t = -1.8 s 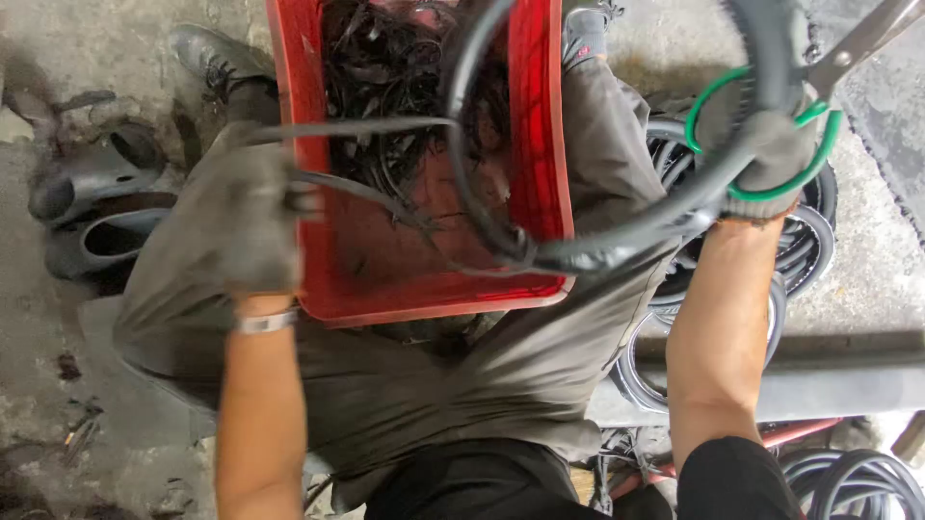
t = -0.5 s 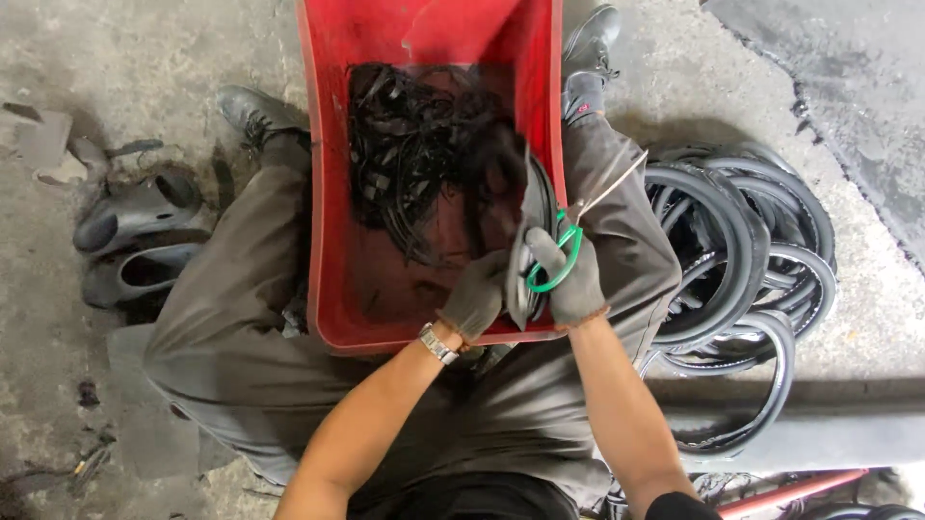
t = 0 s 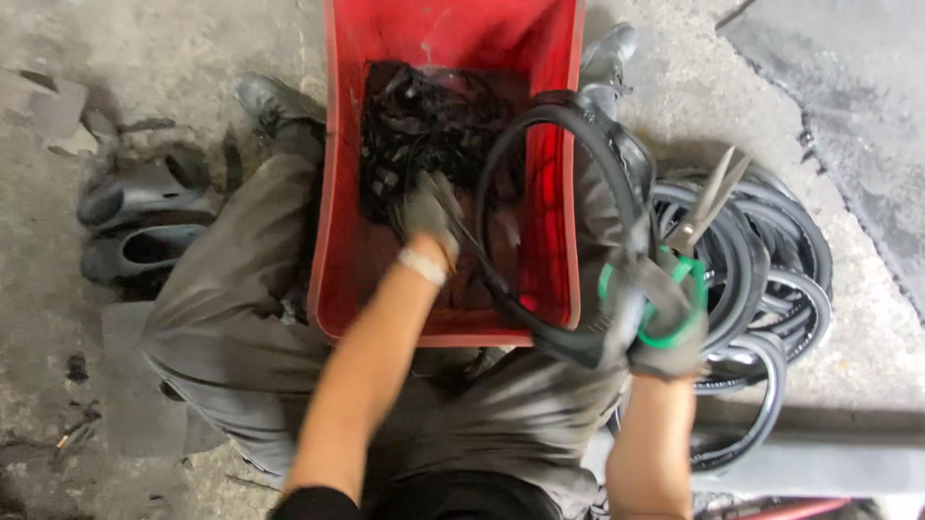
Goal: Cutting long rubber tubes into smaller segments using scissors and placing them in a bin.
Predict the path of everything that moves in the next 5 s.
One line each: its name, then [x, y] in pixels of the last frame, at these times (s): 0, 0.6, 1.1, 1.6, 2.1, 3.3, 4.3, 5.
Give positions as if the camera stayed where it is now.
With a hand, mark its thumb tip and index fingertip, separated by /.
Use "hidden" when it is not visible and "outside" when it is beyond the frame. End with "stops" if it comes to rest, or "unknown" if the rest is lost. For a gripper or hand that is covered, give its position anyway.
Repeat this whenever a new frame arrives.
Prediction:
black rubber ring: [564, 231] [554, 239] [569, 231] [533, 245] [490, 230] [523, 238] [523, 203] [583, 236]
green-handled scissors: [679, 248] [665, 272] [638, 252] [597, 252] [560, 246] [660, 245] [598, 200] [747, 182]
thin black rubber strip: [451, 217] [406, 120] hidden hidden hidden hidden hidden hidden
thin black rubber strip: hidden hidden hidden [526, 219] [478, 224] [478, 152] [493, 201] [402, 209]
left hand: [422, 175]/[436, 182] [392, 94]/[384, 106] [591, 302]/[552, 297] [546, 272]/[537, 285] [509, 259]/[482, 278] [442, 147]/[443, 146] [494, 259]/[482, 262] [377, 259]/[372, 263]
right hand: [639, 269]/[642, 253] [626, 305]/[612, 261] [617, 260]/[609, 265] [562, 258]/[560, 264] [521, 251]/[521, 255] [628, 262]/[610, 243] [583, 204]/[558, 228] [724, 208]/[712, 228]

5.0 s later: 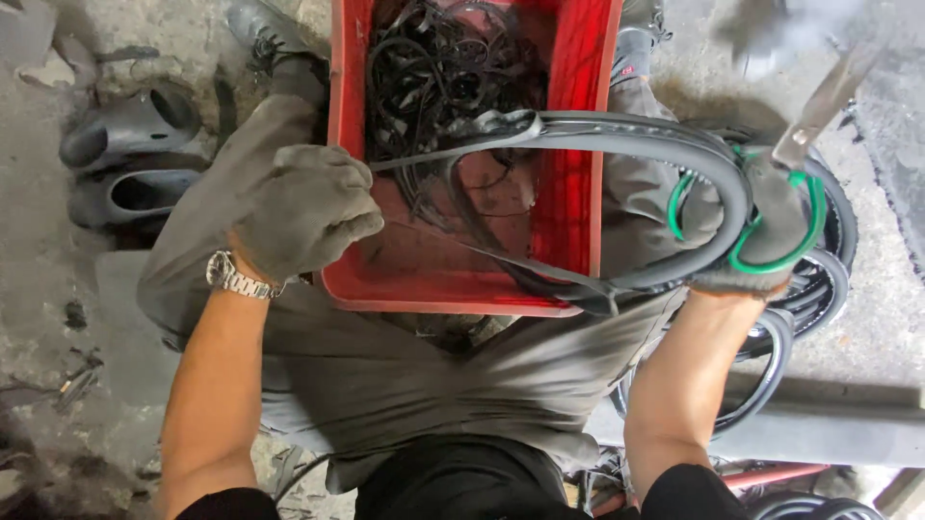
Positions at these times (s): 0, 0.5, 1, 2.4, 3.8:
black rubber ring: [596, 205] [561, 208] [551, 225] [715, 172] [655, 187]
green-handled scissors: [788, 156] [707, 209] [651, 258] [816, 265] [836, 271]
thin black rubber strip: [397, 166] [509, 139] [500, 146] [376, 101] [544, 69]
left hand: [368, 221]/[362, 226] [514, 135]/[486, 89] [514, 100]/[468, 163] [314, 104]/[327, 142] [530, 82]/[544, 22]
right hand: [757, 185]/[739, 206] [660, 224]/[643, 210] [598, 266]/[597, 250] [774, 244]/[738, 247] [734, 263]/[701, 242]

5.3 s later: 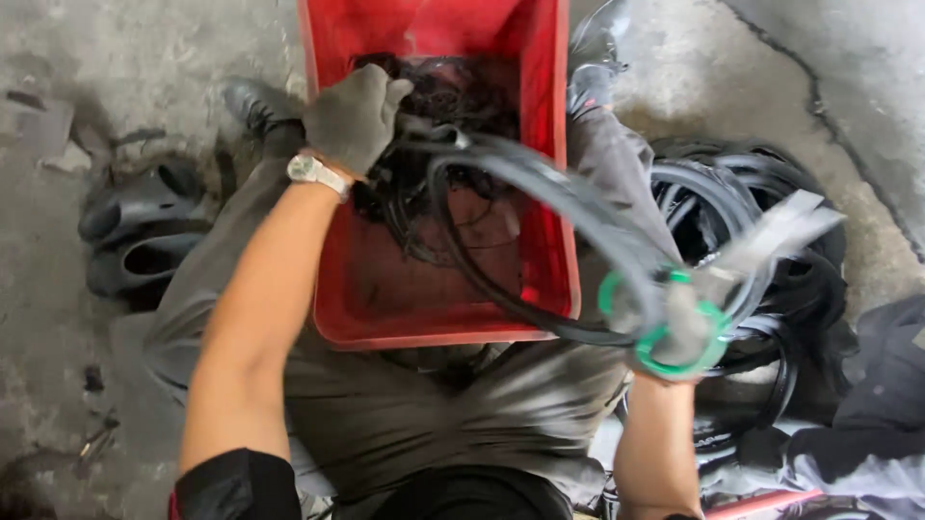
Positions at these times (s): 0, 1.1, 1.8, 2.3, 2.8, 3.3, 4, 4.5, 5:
black rubber ring: [549, 238] [642, 278] [588, 258] [613, 298] [710, 368] [773, 322] [753, 317] [660, 241] [692, 292]
green-handled scissors: [708, 282] [859, 353] [781, 343] [845, 419] [846, 496] outside [906, 463] [866, 352] [866, 379]
thin black rubber strip: [419, 137] [645, 193] [557, 54] [436, 139] hidden hidden hidden hidden hidden
left hand: [395, 80]/[378, 92] [621, 204]/[644, 173] [551, 73]/[524, 91] [404, 107]/[393, 91] unknown
right hand: [679, 293]/[660, 295] [770, 334]/[746, 313] [733, 360]/[694, 350] [776, 406]/[759, 402] [795, 450]/[775, 442] [768, 443]/[748, 432] [815, 455]/[790, 436] [824, 423]/[795, 403] [831, 390]/[801, 369]

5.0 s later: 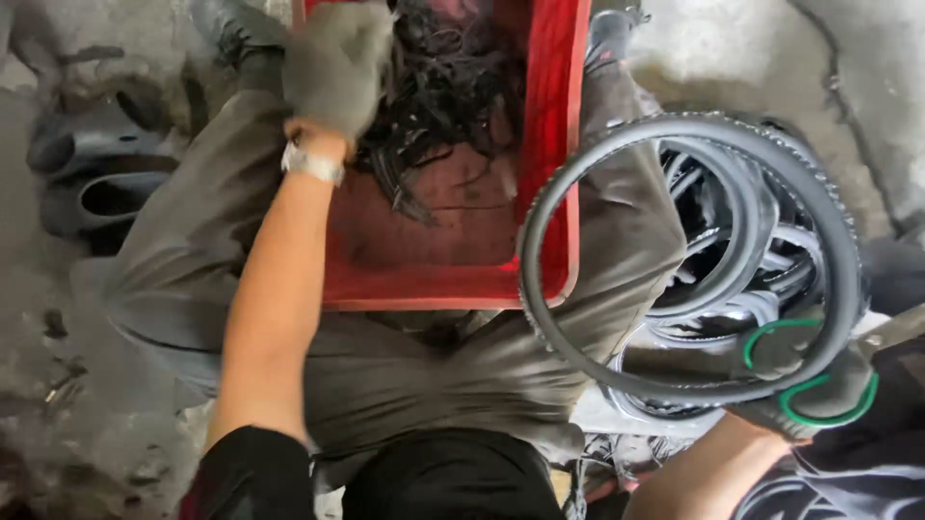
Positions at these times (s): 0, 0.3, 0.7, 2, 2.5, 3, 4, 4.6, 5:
black rubber ring: [688, 257] [694, 247] [699, 198] [487, 182] [487, 204] [493, 208] [504, 244] [523, 217] [443, 231]
green-handled scissors: [846, 358] [888, 347] [870, 356] [569, 225] [576, 214] [561, 228] [599, 289] [624, 263] [760, 224]
left hand: [356, 12]/[373, 28] [483, 140]/[475, 141] [458, 105]/[514, 117] [498, 209]/[521, 157] [495, 218]/[514, 169] [496, 204]/[520, 166] [519, 255]/[562, 222] [558, 271]/[568, 273] [407, 249]/[443, 268]
right hand: [809, 365]/[784, 343] [849, 315]/[809, 282] [861, 288]/[819, 249] [523, 222]/[551, 197] [527, 218]/[538, 213] [503, 229]/[541, 215] [552, 275]/[561, 271] [571, 268]/[581, 263] [687, 236]/[708, 207]

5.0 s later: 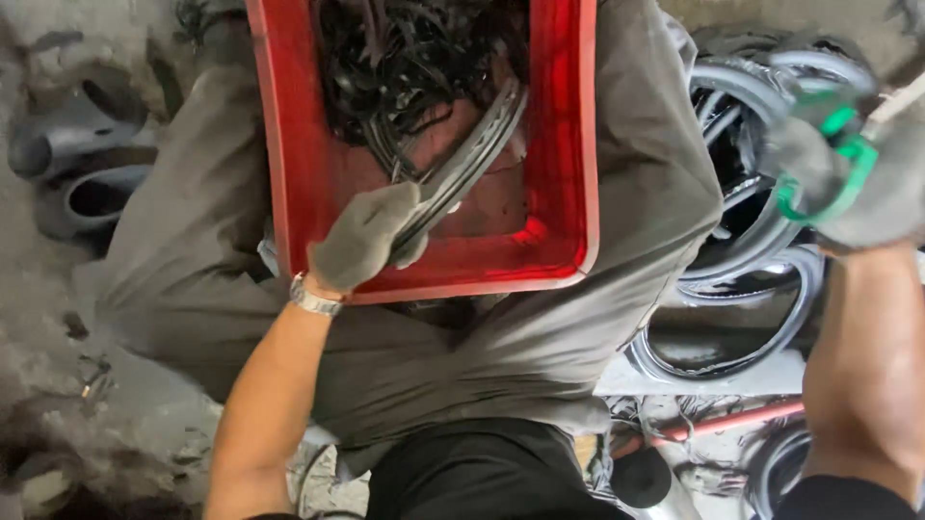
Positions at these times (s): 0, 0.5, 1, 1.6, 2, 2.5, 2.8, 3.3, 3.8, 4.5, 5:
black rubber ring: [460, 166] [480, 120] [481, 93] [503, 64] [493, 49] [473, 64] [485, 77] [490, 84] [499, 93] stops
green-handled scissors: [856, 144] [585, 185] [578, 210] [554, 173] [544, 163] [544, 216] [539, 196] [535, 174] stops
left hand: [418, 192]/[460, 210] [467, 125]/[510, 119] [456, 61]/[479, 44] outside [458, 21]/outside outside/[466, 9] outside [443, 12]/[483, 11] [455, 20]/[496, 15] [458, 27]/[497, 21] [451, 22]/[491, 16]
right hand: [755, 160]/[787, 122] [560, 219]/[588, 211] [565, 232]/[587, 224] [537, 200]/[569, 176] [526, 190]/[559, 186] [528, 239]/[556, 207] [526, 220]/[555, 198] [520, 200]/[552, 178] [520, 195]/[551, 182] [523, 194]/[554, 177] [526, 195]/[551, 190]

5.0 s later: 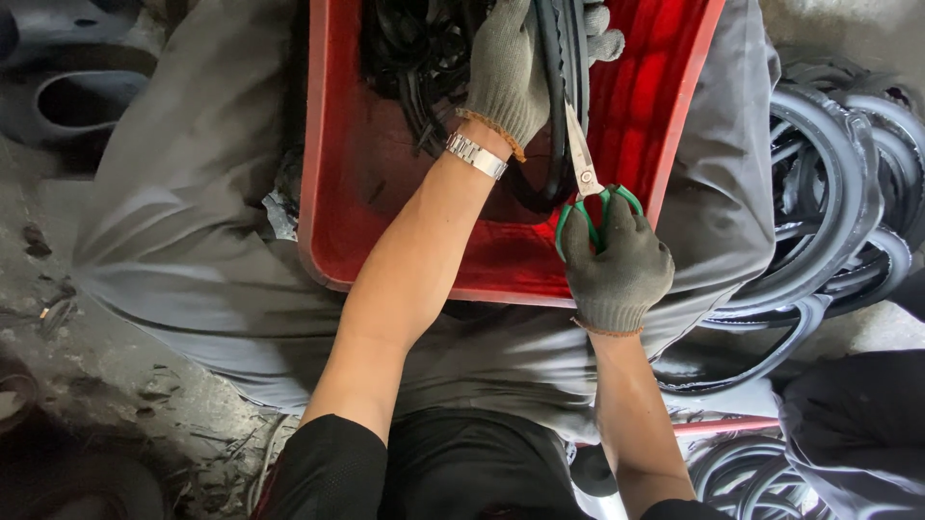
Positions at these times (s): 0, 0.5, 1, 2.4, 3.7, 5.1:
black rubber ring: [554, 79] [558, 79] [556, 78] [566, 73] stops
green-handled scissors: [588, 182] [591, 181] [591, 181] [592, 168] [589, 159] [590, 153]
right hand: [571, 205]/[599, 204] [574, 205]/[601, 206] [575, 206]/[601, 204] [572, 196]/[610, 190] [565, 185]/[607, 176] [568, 178]/[610, 165]

